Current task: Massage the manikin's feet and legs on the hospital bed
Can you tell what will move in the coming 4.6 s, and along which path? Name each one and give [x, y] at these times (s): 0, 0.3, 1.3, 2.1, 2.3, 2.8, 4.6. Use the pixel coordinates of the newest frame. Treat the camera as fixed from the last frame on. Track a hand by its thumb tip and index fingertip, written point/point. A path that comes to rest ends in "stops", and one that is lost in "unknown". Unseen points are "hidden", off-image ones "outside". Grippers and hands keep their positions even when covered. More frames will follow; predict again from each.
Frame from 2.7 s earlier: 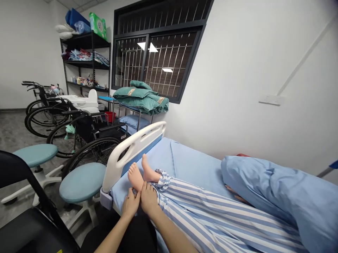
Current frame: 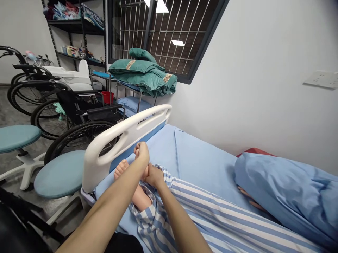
manikin's left foot and lower leg: [130, 183] [130, 183] [130, 183] [130, 183] [130, 183] [125, 181] [122, 183]
right hand: [144, 180]/[148, 169] [144, 180]/[148, 169] [145, 180]/[149, 169] [145, 180]/[149, 168] [145, 179]/[148, 168] [144, 177]/[148, 168] [122, 195]/[128, 182]

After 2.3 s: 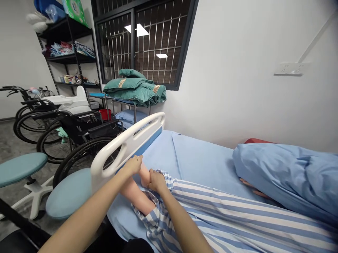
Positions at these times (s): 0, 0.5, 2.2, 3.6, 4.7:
manikin's left foot and lower leg: [130, 188] [128, 189] [122, 193] [126, 194] [124, 196]
left hand: [140, 161]/[142, 157] [129, 168]/[128, 166] [126, 170]/[126, 172] [134, 169]/[133, 171] [130, 173]/[130, 175]
right hand: [149, 185]/[151, 175] [147, 184]/[150, 175] [129, 203]/[132, 190] [130, 201]/[132, 186] [130, 204]/[133, 192]

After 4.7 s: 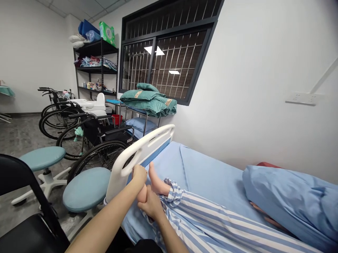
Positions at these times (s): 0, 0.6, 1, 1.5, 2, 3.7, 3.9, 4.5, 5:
manikin's right foot and lower leg: [156, 181] [156, 181] [156, 181] [156, 181] [156, 181] [156, 181] [156, 181] [155, 175] [155, 174]
right hand: [142, 205]/[145, 194] [143, 202]/[145, 193] [142, 204]/[145, 194] [143, 205]/[144, 193] [143, 204]/[145, 194] [141, 205]/[145, 193] [150, 191]/[150, 187] [155, 189]/[159, 182] [154, 188]/[159, 182]

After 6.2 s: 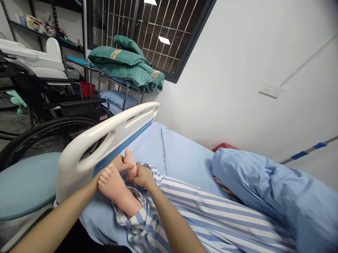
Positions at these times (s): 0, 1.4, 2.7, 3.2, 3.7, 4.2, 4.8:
manikin's right foot and lower leg: [130, 164] [130, 165] [132, 171] stops
left hand: [111, 170]/[113, 171] [111, 169]/[113, 171] [116, 189]/[116, 179] [115, 193]/[115, 183] [116, 189]/[116, 180] [112, 193]/[113, 182] [116, 187]/[115, 177]

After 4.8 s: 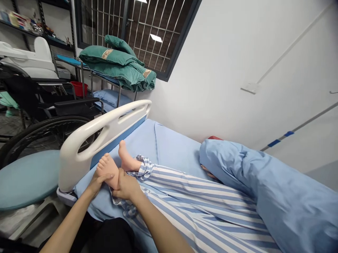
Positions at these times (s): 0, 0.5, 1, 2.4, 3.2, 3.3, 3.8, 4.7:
left hand: [112, 173]/[111, 166] [110, 178]/[106, 182] [119, 196]/[119, 195] [125, 198]/[130, 185] [128, 202]/[132, 184] [128, 201]/[132, 184] [132, 206]/[141, 184] [138, 205]/[145, 189]
right hand: [113, 194]/[118, 174] [113, 195]/[118, 176] [125, 180]/[123, 172] [132, 208]/[139, 192] [130, 207]/[138, 193] [129, 208]/[137, 193] [135, 210]/[134, 191] [138, 175]/[138, 162]

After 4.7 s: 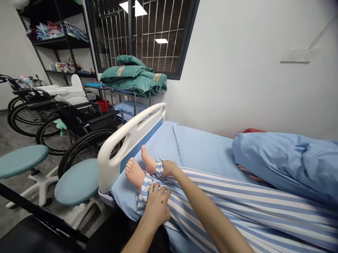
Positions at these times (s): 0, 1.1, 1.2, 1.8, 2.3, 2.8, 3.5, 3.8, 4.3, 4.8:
right hand: [164, 178]/[162, 165] [159, 176]/[159, 164] [158, 177]/[159, 164] [157, 161]/[157, 163] [154, 156]/[154, 159] [152, 158]/[152, 162] [169, 168]/[164, 163] [165, 173]/[163, 164] [161, 172]/[162, 168] [154, 177]/[154, 178]

